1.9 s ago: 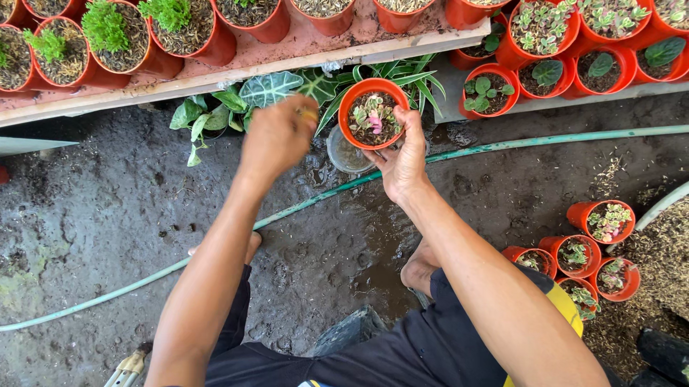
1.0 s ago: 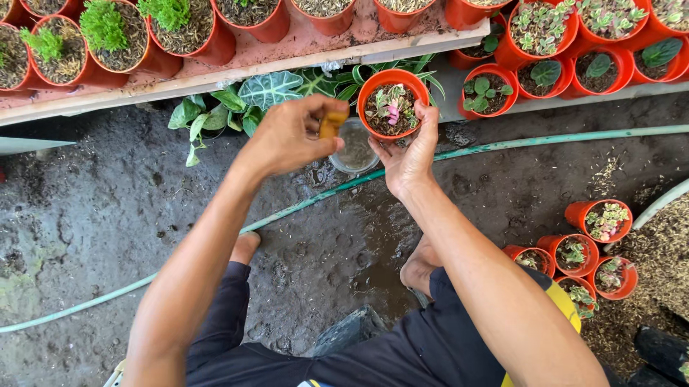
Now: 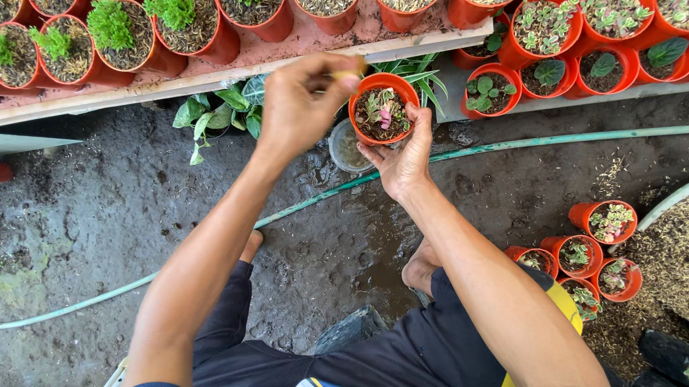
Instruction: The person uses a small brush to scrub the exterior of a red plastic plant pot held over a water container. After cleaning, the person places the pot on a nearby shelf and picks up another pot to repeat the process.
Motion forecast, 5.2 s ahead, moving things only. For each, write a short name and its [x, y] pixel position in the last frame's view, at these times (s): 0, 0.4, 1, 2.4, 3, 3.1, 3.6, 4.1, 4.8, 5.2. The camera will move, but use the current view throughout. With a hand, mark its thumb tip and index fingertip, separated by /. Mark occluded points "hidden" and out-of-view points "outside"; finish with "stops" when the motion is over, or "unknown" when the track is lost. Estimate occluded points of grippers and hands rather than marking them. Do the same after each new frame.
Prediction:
red plastic pot with pink-flowered succulent: [383, 110] [382, 111] [392, 106] [374, 109] [362, 111] [361, 110] [354, 78] outside outside outside
small yellow scrubbing sponge: [349, 73] [344, 105] [339, 141] [310, 124] [317, 142] [317, 142] [305, 111] outside outside outside
left hand: [353, 79]/[352, 63] [365, 149]/[364, 140] [353, 152]/[354, 134] [303, 104]/[316, 108] [329, 109]/[335, 112] [328, 110]/[332, 112] [313, 73]/[323, 80] outside outside outside
right hand: [415, 107]/[387, 104] [412, 105]/[388, 106] [421, 107]/[405, 106] [405, 104]/[386, 101] [394, 94]/[374, 95] [398, 92]/[373, 92] [394, 95]/[370, 97] [350, 113]/[353, 104] stops

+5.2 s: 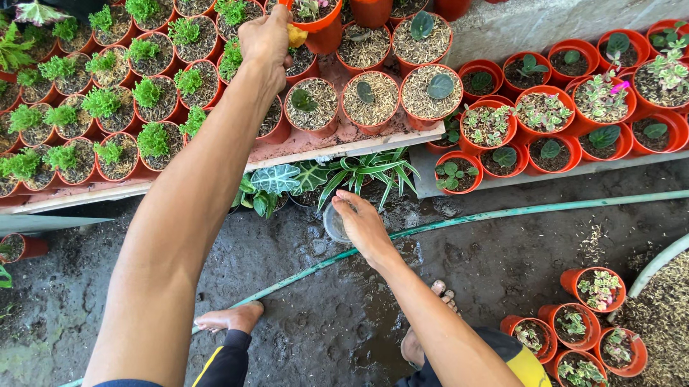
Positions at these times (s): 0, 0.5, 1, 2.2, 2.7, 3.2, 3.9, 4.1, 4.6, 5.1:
red plastic pot with pink-flowered succulent: [315, 15] [315, 16] [278, 31] [278, 31] [278, 31] [278, 31] [278, 31] [278, 31] [278, 31] hidden
red plastic pot with pale variegated succulent: [530, 336] [530, 336] [530, 336] [530, 336] [530, 336] [496, 352] [377, 241] [316, 251] [287, 250] [329, 192]
small yellow scrubbing sponge: [296, 37] [297, 40] [258, 50] [484, 288] [504, 338] [494, 304] [332, 253] [300, 273] [282, 279] [279, 234]
left hand: [288, 3]/[293, 19] [291, 2]/[296, 18] outside/[252, 14] [488, 314]/[487, 270] [494, 347]/[514, 336] [488, 315]/[500, 297] [325, 241]/[337, 232] [290, 251]/[301, 243] [276, 261]/[279, 253] [282, 226]/[284, 209]
right hand: [336, 200]/[336, 194] [335, 200]/[337, 195] [345, 188]/[337, 186] [488, 381]/[474, 378] [498, 351]/[488, 345] [497, 352]/[496, 357] [405, 238]/[409, 229] [342, 238]/[346, 231] [309, 234]/[313, 225] [352, 179]/[345, 177]

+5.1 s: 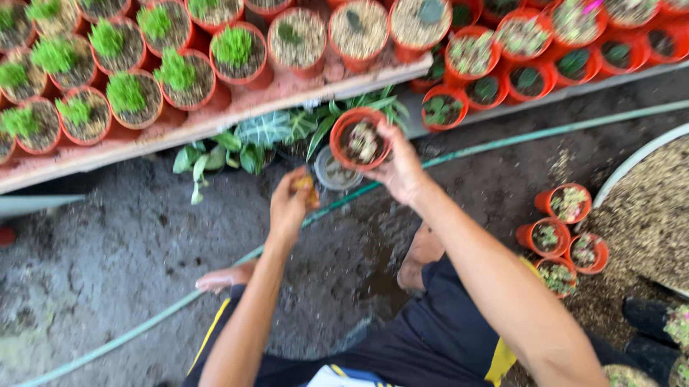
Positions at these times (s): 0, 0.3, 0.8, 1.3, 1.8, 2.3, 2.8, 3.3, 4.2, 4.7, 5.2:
red plastic pot with pale variegated succulent: [361, 140] [370, 141] [373, 145] [363, 154] [360, 159] [359, 163] [356, 162] [360, 158] [375, 151] [368, 153] [367, 154]
small yellow scrubbing sponge: [307, 190] hidden hidden hidden [344, 142] [347, 141] [340, 152] [333, 162] [329, 153] [343, 161] [360, 170]
left hand: [309, 181]/[307, 165] [348, 159]/[347, 152] [346, 157]/[346, 154] [324, 154]/[330, 147] [325, 140]/[339, 137] [337, 149]/[345, 143] [325, 166]/[330, 162] [333, 168]/[340, 164] [336, 155]/[334, 150] [345, 171]/[349, 163] [346, 176]/[352, 169]
right hand: [385, 124]/[369, 125] [393, 125]/[376, 123] [393, 125]/[382, 127] [378, 133]/[368, 137] [374, 137]/[363, 139] [370, 140]/[360, 146] [366, 139]/[360, 145] [371, 137]/[367, 141] [394, 135]/[389, 131] [389, 139]/[385, 136] [386, 139]/[383, 135]

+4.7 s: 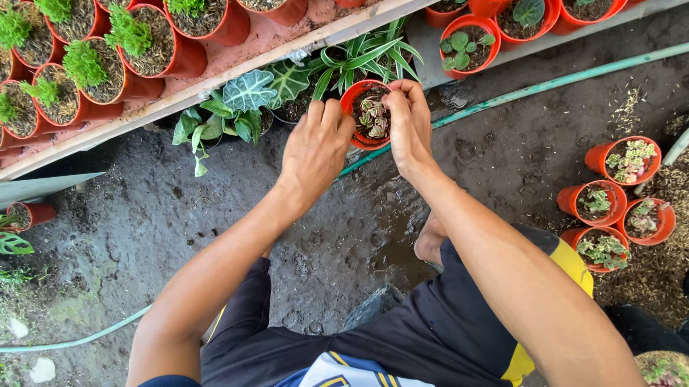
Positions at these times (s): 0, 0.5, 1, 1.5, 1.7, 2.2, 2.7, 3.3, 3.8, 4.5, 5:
red plastic pot with pale variegated succulent: [369, 115] [368, 116] [374, 115] [382, 111] [383, 111] [380, 109] [377, 113] [380, 108] [371, 104] stops
small yellow scrubbing sponge: [340, 126] [357, 138] [322, 111] hidden hidden hidden [367, 135] [368, 134] [346, 116] [331, 108] [338, 120]
left hand: [339, 140]/[343, 131] [341, 146]/[347, 137] [326, 116]/[330, 113] [359, 128]/[354, 125] [351, 131]/[352, 126] [344, 140]/[356, 129] [349, 145]/[362, 133] [349, 145]/[363, 129] [343, 123]/[345, 116] [323, 124]/[338, 118] [329, 125]/[342, 116]
right hand: [393, 95]/[390, 91] [389, 95]/[387, 91] [399, 96]/[397, 94] [409, 95]/[406, 92] [409, 96]/[406, 94] [408, 99]/[405, 90] [405, 100]/[402, 91] [408, 99]/[403, 85] [394, 107]/[397, 78] [394, 84]/[377, 86] [399, 83]/[383, 87]

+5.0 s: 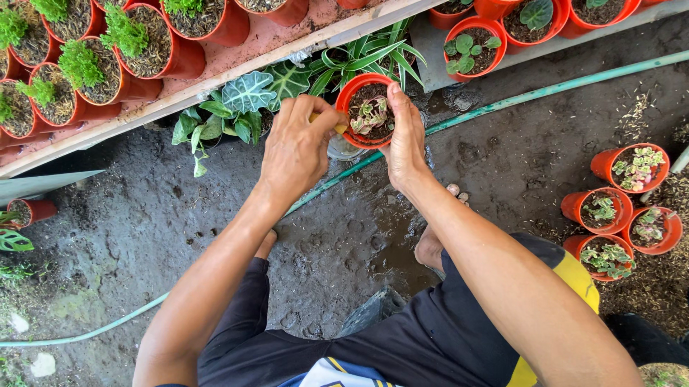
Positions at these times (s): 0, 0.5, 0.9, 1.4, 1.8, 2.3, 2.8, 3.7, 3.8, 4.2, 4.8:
red plastic pot with pale variegated succulent: [369, 112] [370, 112] [376, 115] [383, 114] [386, 109] [364, 117] [372, 119] [376, 105] [377, 104] stops
small yellow scrubbing sponge: [338, 126] [335, 117] [358, 141] [373, 143] [376, 137] [339, 129] [355, 139] [319, 155] [282, 157] [286, 162] [308, 132]
left hand: [329, 131]/[342, 122] [327, 134]/[341, 122] [340, 152]/[355, 137] [365, 151]/[367, 138] [370, 147]/[372, 133] [321, 133]/[334, 126] [347, 148]/[351, 142] [315, 147]/[330, 140] [278, 151]/[291, 144] [293, 148]/[280, 152] [315, 134]/[311, 127]
right hand: [400, 88]/[385, 91] [403, 91]/[393, 93] [407, 95]/[401, 102] [417, 94]/[409, 100] [426, 97]/[414, 97] [383, 95]/[374, 99] [395, 98]/[395, 104] [405, 91]/[401, 90] [406, 91]/[399, 87] [409, 87]/[401, 76] [413, 86]/[399, 86]

